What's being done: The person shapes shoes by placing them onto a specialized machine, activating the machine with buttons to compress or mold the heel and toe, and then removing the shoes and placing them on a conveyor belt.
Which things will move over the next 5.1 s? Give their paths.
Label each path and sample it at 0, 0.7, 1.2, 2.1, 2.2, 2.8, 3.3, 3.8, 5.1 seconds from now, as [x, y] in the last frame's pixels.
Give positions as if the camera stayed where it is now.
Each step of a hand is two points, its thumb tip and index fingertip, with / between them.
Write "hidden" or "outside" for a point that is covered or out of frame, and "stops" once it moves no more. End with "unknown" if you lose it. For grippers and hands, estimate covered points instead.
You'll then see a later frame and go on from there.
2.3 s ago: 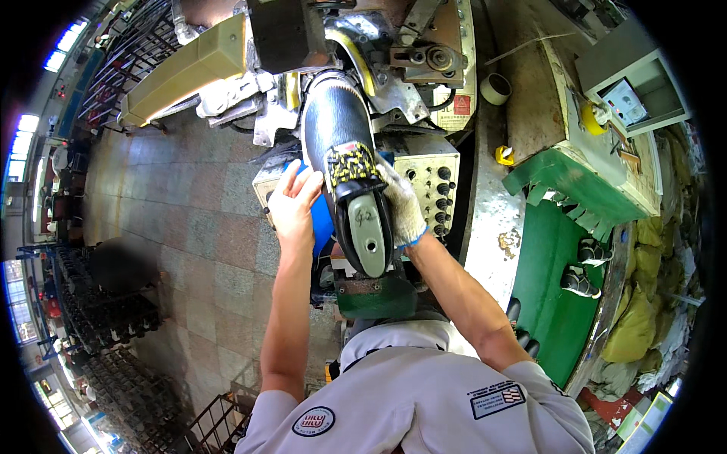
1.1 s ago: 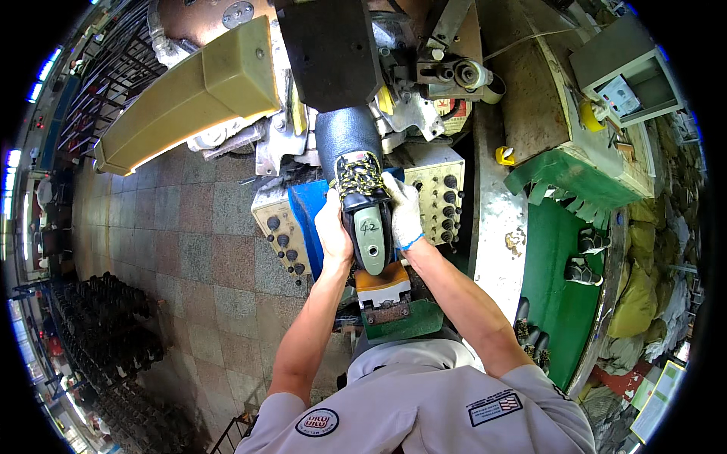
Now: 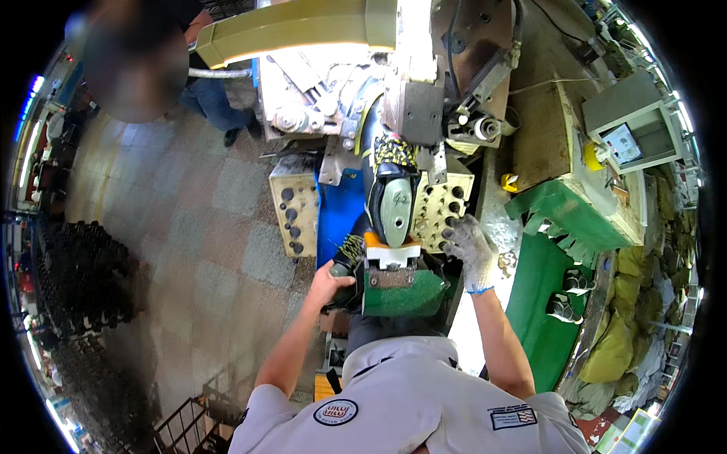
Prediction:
black shoe with yellow laces: [346, 261] [468, 284] [521, 351] [502, 362] stops
black shoe with yellow laces: [562, 309] [562, 309] [562, 309] [562, 311] [548, 299] [447, 238] [419, 215] [395, 169] [391, 162]
left hand: [354, 281]/[345, 264] [446, 264]/[443, 241] [505, 305]/[502, 294] [495, 287]/[490, 279] [528, 269]/[522, 256] [413, 176]/[415, 174] [374, 129]/[378, 146] [363, 146]/[358, 139] [363, 157]/[388, 160]
right hand: [482, 231]/[471, 222] [511, 264]/[488, 247] [547, 325]/[537, 327] [558, 327]/[555, 314] [554, 313]/[548, 297] [470, 243]/[454, 233] [448, 215]/[426, 206] [425, 168]/[416, 155] [412, 168]/[403, 164]

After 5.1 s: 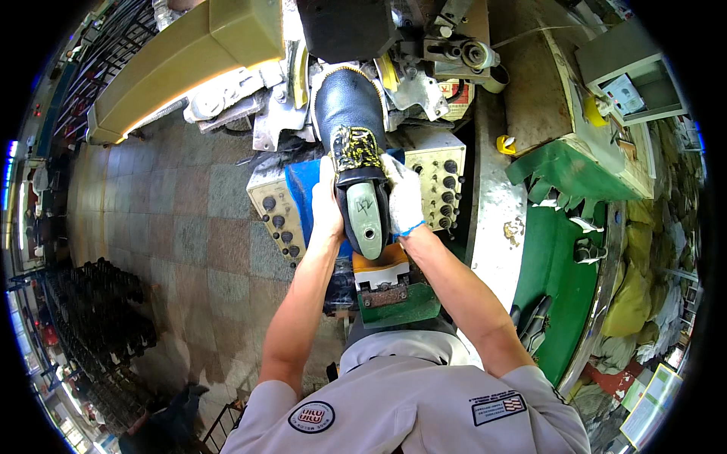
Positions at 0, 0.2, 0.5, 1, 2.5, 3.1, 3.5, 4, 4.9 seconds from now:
black shoe with yellow laces: [341, 264] [341, 264] [341, 264] [341, 264] [536, 319] [546, 348] stops
black shoe with yellow laces: [354, 159] [357, 156] [359, 163] [365, 186] [365, 186] [365, 186] hidden hidden hidden
black shoe with yellow laces: [588, 251] [588, 251] [588, 251] [588, 251] [588, 251] [588, 251] [589, 260] [595, 275] [490, 269]
left hand: [322, 160]/[352, 155] [327, 160]/[354, 152] [327, 161]/[355, 155] [358, 238]/[373, 234] [517, 286]/[508, 278] [485, 275]/[476, 269] [446, 280]/[439, 272] [567, 263]/[563, 257] [456, 206]/[452, 192]
right hand: [382, 158]/[373, 153] [383, 155]/[374, 154] [386, 155]/[377, 152] [482, 228]/[476, 219] [566, 314]/[554, 305] [563, 323]/[559, 330] [579, 254]/[576, 269] [575, 284]/[569, 266] [496, 255]/[460, 247]

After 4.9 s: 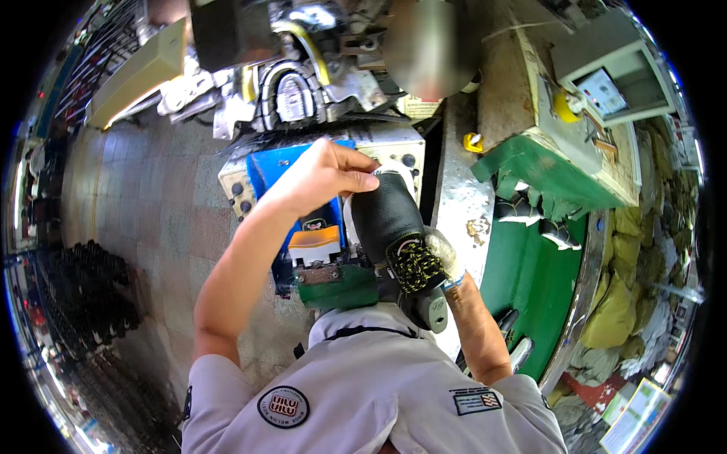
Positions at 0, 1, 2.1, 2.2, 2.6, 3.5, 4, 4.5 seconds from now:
black shoe with yellow laces: [398, 244] [331, 239] [345, 267] [343, 243] [297, 163] [290, 142] stops
left hand: [373, 185]/[376, 174] [298, 176]/[298, 180] [304, 222]/[304, 224] [297, 207]/[299, 208] [265, 151]/[262, 139] [274, 148]/[297, 148] [274, 148]/[306, 144] [269, 146]/[298, 150]
right hand: [427, 239]/[397, 232] [378, 230]/[360, 232] [373, 238]/[365, 239] [368, 209]/[357, 216] [321, 130]/[310, 141] [310, 106]/[312, 120] [311, 99]/[314, 116] [313, 109]/[313, 127]

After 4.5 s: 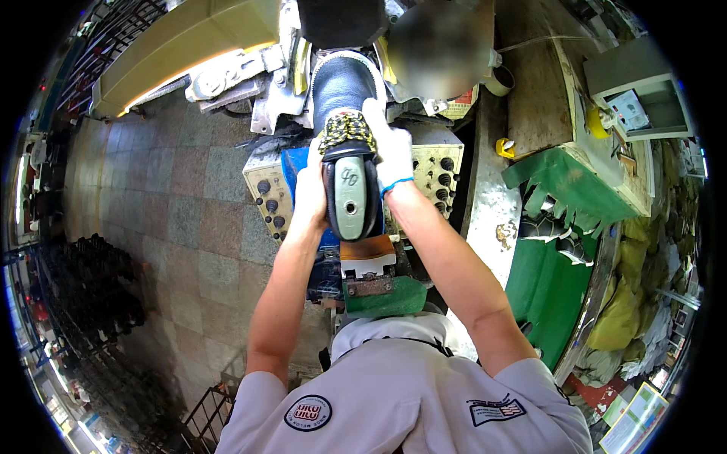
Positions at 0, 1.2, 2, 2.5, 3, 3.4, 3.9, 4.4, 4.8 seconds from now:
black shoe with yellow laces: [325, 276] [325, 276] [325, 276] [325, 276] [309, 259] [438, 279] [526, 296] [550, 342] [550, 342]
black shoe with yellow laces: [346, 142] [345, 145] [345, 167] [345, 167] [345, 167] [345, 167] [345, 167] [345, 167] hidden
black shoe with yellow laces: [541, 228] [541, 228] [541, 228] [541, 228] [541, 228] [541, 228] [541, 228] [541, 236] [552, 258]
left hand: [313, 147]/[343, 151] [317, 155]/[339, 151] [309, 176]/[330, 176] [369, 239]/[352, 228] [318, 275]/[307, 261] [434, 292]/[392, 240] [519, 287]/[514, 269] [467, 280]/[460, 274] [461, 261]/[457, 254]
right hand: [364, 108]/[359, 127] [377, 133]/[361, 151] [404, 148]/[391, 153] [471, 219]/[455, 214] [464, 231]/[449, 215] [468, 257]/[436, 220] [548, 286]/[534, 272] [528, 233]/[524, 243] [537, 275]/[526, 259]

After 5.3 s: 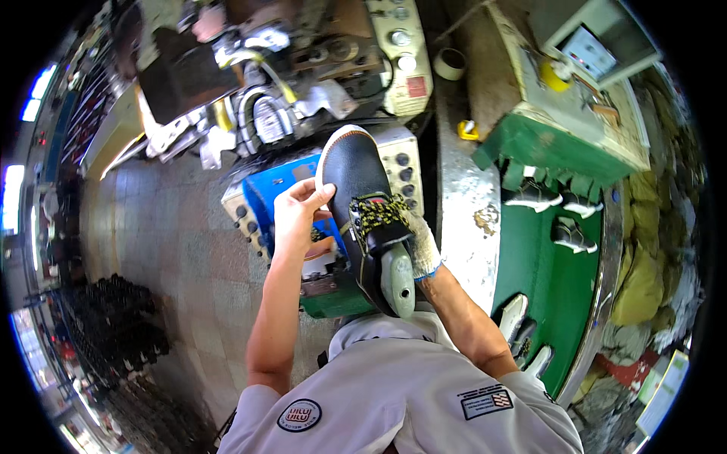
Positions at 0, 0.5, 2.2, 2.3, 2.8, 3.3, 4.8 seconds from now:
black shoe with yellow laces: hidden hidden [304, 244] [305, 247] [280, 274] [409, 263] [516, 289]
black shoe with yellow laces: [367, 218] [276, 167] [278, 184] [278, 184] [278, 184] [278, 184] hidden
black shoe with yellow laces: [573, 235] [573, 235] [573, 235] [573, 235] [573, 235] [573, 235] [481, 228]
left hand: [333, 188]/[330, 183] [259, 174]/[264, 170] [310, 262]/[299, 263] [315, 246]/[301, 252] [285, 277]/[274, 269] [318, 240]/[315, 228] [428, 191]/[425, 179]
right hand: [400, 209]/[378, 203] [307, 150]/[300, 146] [444, 211]/[431, 206] [445, 218]/[436, 214] [425, 213]/[416, 204] [415, 223]/[410, 193] [498, 243]/[482, 230]

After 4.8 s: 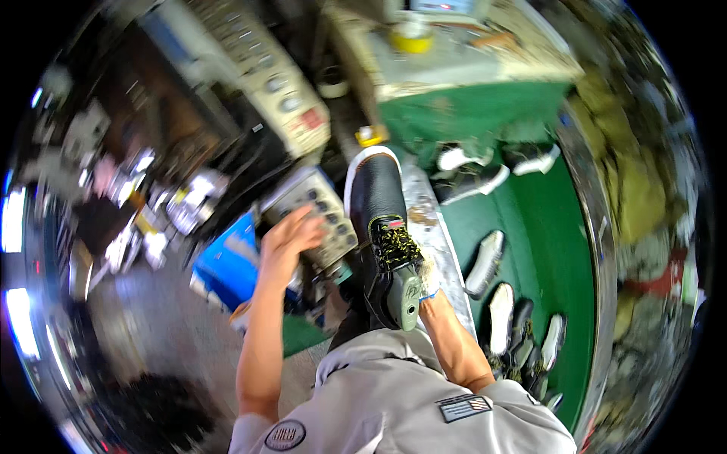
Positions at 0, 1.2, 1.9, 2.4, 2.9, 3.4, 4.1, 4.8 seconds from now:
black shoe with yellow laces: hidden hidden hidden hidden [282, 299] [228, 338] [513, 310] [512, 292]
black shoe with yellow laces: [384, 233] [195, 252] [202, 251] [202, 254] [202, 254] [202, 254] [204, 271] [276, 306]
black shoe with yellow laces: [469, 182] [469, 182] [469, 182] [469, 182] [469, 182] [469, 182] [469, 182] [461, 223]
left hand: [302, 225]/[307, 213] [192, 263]/[211, 251] [197, 257]/[212, 243] [225, 272]/[228, 265] [291, 317]/[270, 304] [214, 374]/[229, 346] [204, 269]/[193, 272] [218, 308]/[216, 304]
right hand: [414, 238]/[394, 232] [212, 234]/[214, 227] [224, 230]/[229, 229] [243, 223]/[244, 220] [314, 236]/[317, 229] [246, 306]/[247, 278] [508, 257]/[515, 273] [469, 235]/[455, 228]

